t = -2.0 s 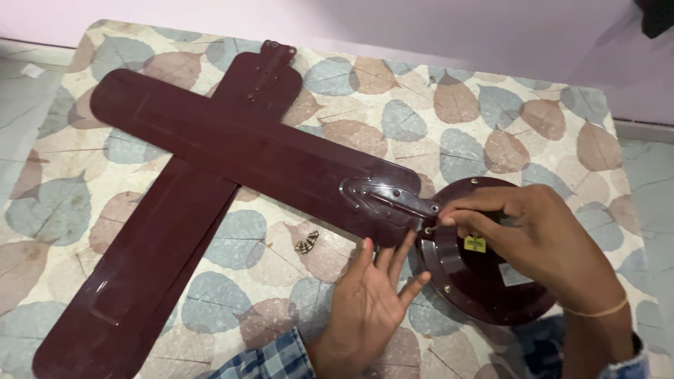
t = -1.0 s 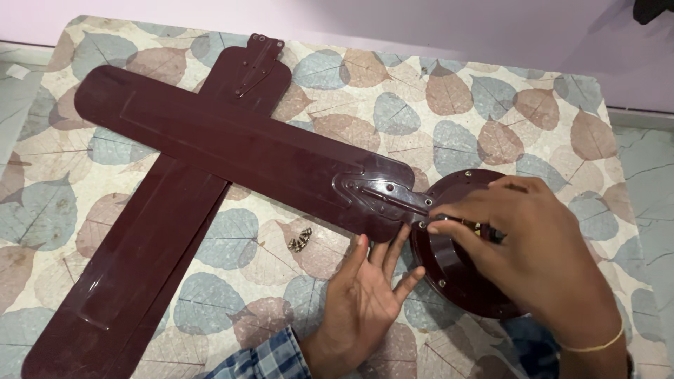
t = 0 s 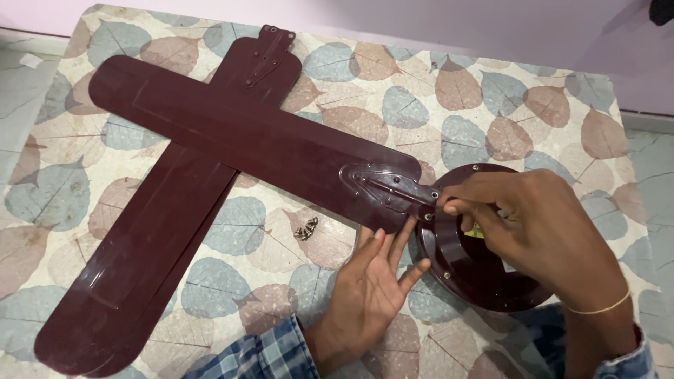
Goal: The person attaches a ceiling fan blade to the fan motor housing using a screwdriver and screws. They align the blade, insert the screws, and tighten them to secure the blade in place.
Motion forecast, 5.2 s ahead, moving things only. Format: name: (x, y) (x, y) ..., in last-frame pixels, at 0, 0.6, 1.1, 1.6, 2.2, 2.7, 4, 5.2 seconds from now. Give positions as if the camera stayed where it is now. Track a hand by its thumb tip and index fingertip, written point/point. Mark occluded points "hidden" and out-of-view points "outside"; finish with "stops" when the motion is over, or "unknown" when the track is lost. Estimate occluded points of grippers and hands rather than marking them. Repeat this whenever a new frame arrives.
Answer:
left hand: (383, 232)/(390, 211) (385, 235)/(379, 199) (386, 238)/(379, 200) (389, 240)/(386, 196) (386, 243)/(379, 195) (385, 244)/(377, 196) (386, 240)/(378, 191) (385, 236)/(387, 194)
right hand: (455, 205)/(449, 194) (464, 213)/(440, 195) (470, 197)/(450, 212) (489, 219)/(452, 206) (488, 230)/(475, 217) (478, 225)/(474, 213) (456, 218)/(442, 196) (452, 219)/(447, 199)

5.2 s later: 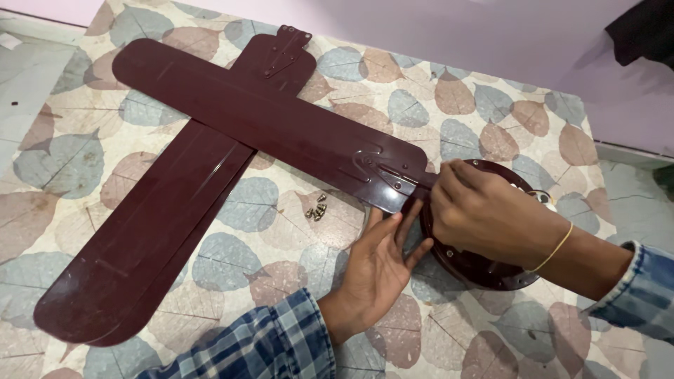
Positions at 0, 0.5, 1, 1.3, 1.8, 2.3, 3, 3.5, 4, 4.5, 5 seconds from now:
maroon fan blade: (277, 124) (280, 122) (282, 129) (285, 130) (290, 129) (288, 117) (289, 110) (285, 112) (286, 110) (288, 109) (278, 105)
small screwdriver: hidden hidden (442, 196) (440, 203) (441, 204) (437, 208) (444, 206) (432, 204) (436, 206) (436, 206) (431, 202)
left hand: (397, 214)/(396, 183) (398, 217)/(397, 188) (391, 215)/(377, 192) (387, 200)/(379, 185) (399, 207)/(381, 172) (396, 204)/(378, 168) (397, 206)/(385, 172) (396, 206)/(383, 177) (396, 208)/(386, 178) (396, 207)/(387, 177) (392, 207)/(380, 180)
right hand: (455, 206)/(452, 188) (476, 188)/(462, 176) (435, 201)/(449, 192) (438, 207)/(447, 202) (440, 209)/(453, 206) (447, 210)/(441, 199) (436, 222)/(436, 210) (439, 211)/(437, 199) (439, 213)/(443, 203) (437, 214)/(445, 204) (430, 217)/(437, 195)

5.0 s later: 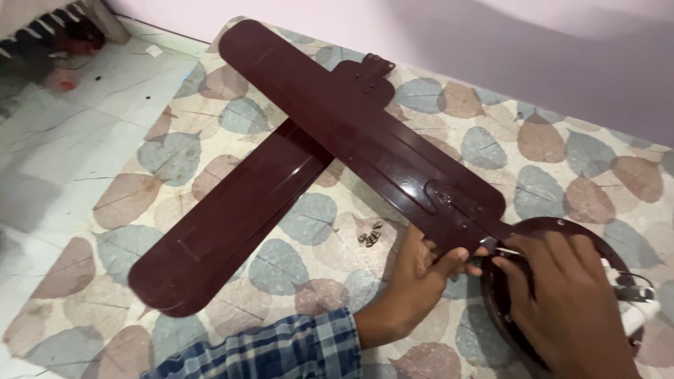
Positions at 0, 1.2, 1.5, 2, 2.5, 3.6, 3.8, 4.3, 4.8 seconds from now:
maroon fan blade: (363, 135) (369, 143) (367, 143) (366, 138) (369, 141) (370, 149) (366, 146) (371, 144) (372, 143)
small screwdriver: (511, 252) (514, 258) (523, 257) (513, 256) (517, 257) (468, 266) (449, 256) (384, 226) (375, 223)
left hand: (465, 249)/(455, 219) (471, 251)/(466, 227) (472, 250)/(465, 223) (472, 250)/(464, 221) (474, 251)/(465, 224) (468, 254)/(463, 231) (464, 257)/(461, 229) (472, 268)/(474, 245) (459, 251)/(480, 246)
right hand: (507, 268)/(518, 245) (521, 265)/(514, 244) (508, 261)/(521, 251) (521, 267)/(511, 242) (524, 264)/(521, 249) (460, 267)/(468, 253) (443, 260)/(448, 245) (386, 230)/(381, 222) (373, 222)/(370, 220)

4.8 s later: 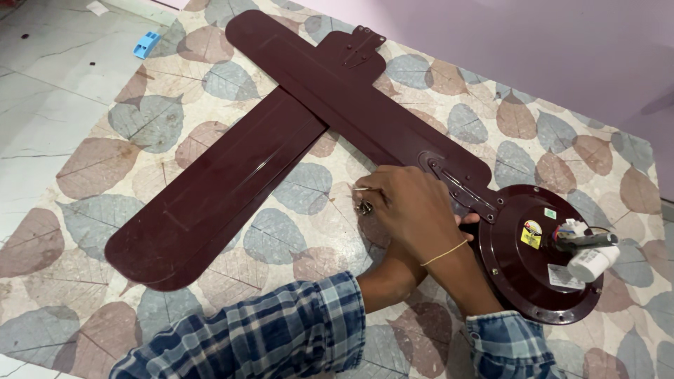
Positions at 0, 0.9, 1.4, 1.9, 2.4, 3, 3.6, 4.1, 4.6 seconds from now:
maroon fan blade: (359, 114) (367, 118) (362, 115) (365, 113) (363, 112) (359, 112) (351, 99) (302, 82) (292, 112)
small screwdriver: (371, 189) (371, 228) (371, 251) stops
left hand: (441, 219)/(460, 215) (452, 268)/(463, 239) (446, 213)/(450, 199) (411, 190)/(419, 194) (395, 154)/(380, 135) (358, 128)/(350, 122) (344, 112)/(341, 107) (328, 99)/(331, 88) (287, 117)/(297, 102)
right hand: (364, 190)/(361, 190) (380, 232)/(375, 221) (453, 184)/(453, 182) (433, 228)/(458, 148) (439, 223)/(469, 152) (432, 220)/(462, 139) (445, 203)/(464, 134) (454, 163)/(446, 128) (423, 156)/(437, 117)

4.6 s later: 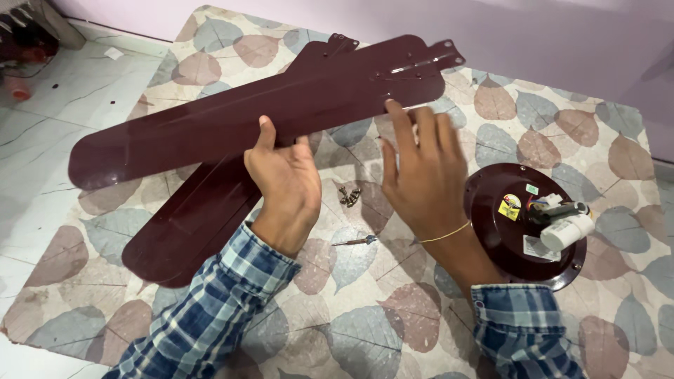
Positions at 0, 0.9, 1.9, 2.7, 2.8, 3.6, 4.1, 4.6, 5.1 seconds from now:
maroon fan blade: (269, 114) (257, 149) (249, 146) stops
bunch of small metal screws: (349, 196) (349, 196) (349, 196) (349, 196) (349, 196) (349, 196) (349, 196) (342, 184) (342, 185)
left hand: (261, 117)/(272, 105) (298, 133)/(285, 115) (288, 129)/(293, 118) (284, 138)/(300, 124) (283, 137)/(301, 125) (316, 134)/(322, 124) (338, 154)/(336, 151) (331, 178)/(336, 170) (336, 177)/(335, 173)
right hand: (386, 141)/(393, 104) (344, 79)/(345, 57) (334, 78)/(341, 60) (332, 82)/(341, 65) (335, 84)/(343, 66) (368, 136)/(366, 124) (362, 186)/(360, 169) (351, 182)/(350, 171) (350, 181)/(351, 173)

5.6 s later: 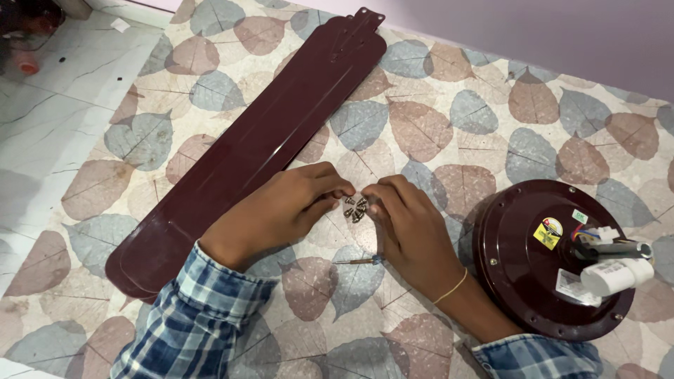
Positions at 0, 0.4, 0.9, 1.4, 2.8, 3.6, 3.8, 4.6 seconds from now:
left hand: (344, 208)/(351, 193) (348, 221)/(353, 197) (349, 219)/(353, 198) (348, 214)/(352, 199) (353, 242)/(365, 200) (344, 182)/(342, 166) (317, 160)/(294, 131) (302, 157)/(250, 102)
right hand: (368, 208)/(366, 194) (363, 218)/(364, 194) (363, 218)/(365, 198) (364, 216)/(366, 199) (374, 225)/(375, 199) stops

